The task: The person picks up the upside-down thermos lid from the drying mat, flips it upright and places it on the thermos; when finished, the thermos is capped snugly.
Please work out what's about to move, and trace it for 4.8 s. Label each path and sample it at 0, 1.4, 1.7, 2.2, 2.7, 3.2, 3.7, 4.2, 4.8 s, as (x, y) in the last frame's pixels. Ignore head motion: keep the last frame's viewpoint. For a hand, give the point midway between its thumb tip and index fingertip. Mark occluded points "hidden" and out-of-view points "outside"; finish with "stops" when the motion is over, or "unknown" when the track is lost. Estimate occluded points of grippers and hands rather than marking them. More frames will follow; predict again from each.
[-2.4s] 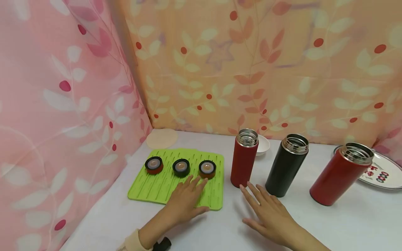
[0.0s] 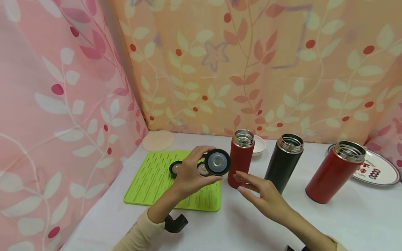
red thermos lid with steel top: (217, 162) (238, 174) (239, 174) (245, 176) (245, 177) (244, 174) (243, 175) (233, 157) (236, 130)
left hand: (218, 164) (231, 171) (233, 177) (240, 189) (238, 188) (237, 177) (239, 177) (229, 159) (233, 130)
right hand: (236, 182) (246, 174) (245, 173) (248, 173) (248, 173) (249, 173) (247, 174) (248, 169) (251, 158)

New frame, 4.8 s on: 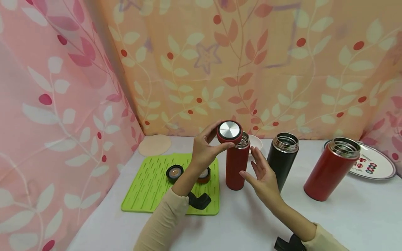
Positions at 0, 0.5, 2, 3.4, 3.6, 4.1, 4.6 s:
red thermos lid with steel top: (230, 132) (238, 133) stops
left hand: (227, 132) (236, 131) (235, 133) (234, 131) (238, 133) (234, 133) (238, 134)
right hand: (248, 160) (243, 157) stops

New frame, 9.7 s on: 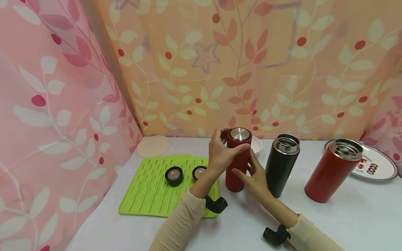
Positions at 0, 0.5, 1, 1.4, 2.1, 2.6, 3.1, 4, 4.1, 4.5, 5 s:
black thermos lid: (174, 176) (174, 176) (174, 176) (174, 176) (174, 176) (174, 176) (174, 176) (174, 175) (174, 174) (179, 165) (207, 165)
left hand: (239, 136) (236, 135) (240, 137) (238, 137) (239, 137) (239, 137) (222, 139) (174, 174) (174, 174) (178, 165) (208, 166)
right hand: (241, 157) (240, 157) (240, 159) (239, 158) (240, 158) (240, 158) (240, 158) (241, 159) (241, 160) (248, 171) (237, 172)

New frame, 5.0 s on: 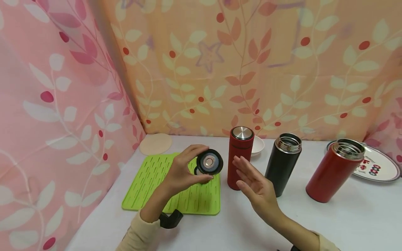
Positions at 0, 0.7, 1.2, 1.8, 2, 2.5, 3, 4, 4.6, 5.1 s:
black thermos lid: (209, 162) (229, 167) (232, 168) (236, 166) (240, 168) (244, 166) (247, 166) (284, 144) (292, 135) (293, 139)
left hand: (210, 164) (230, 169) (223, 159) (229, 168) (234, 175) (234, 166) (244, 166) (280, 143) (291, 133) (292, 136)
right hand: (238, 170) (240, 164) (243, 165) (246, 161) (246, 162) (250, 162) (253, 164) (290, 162) stops

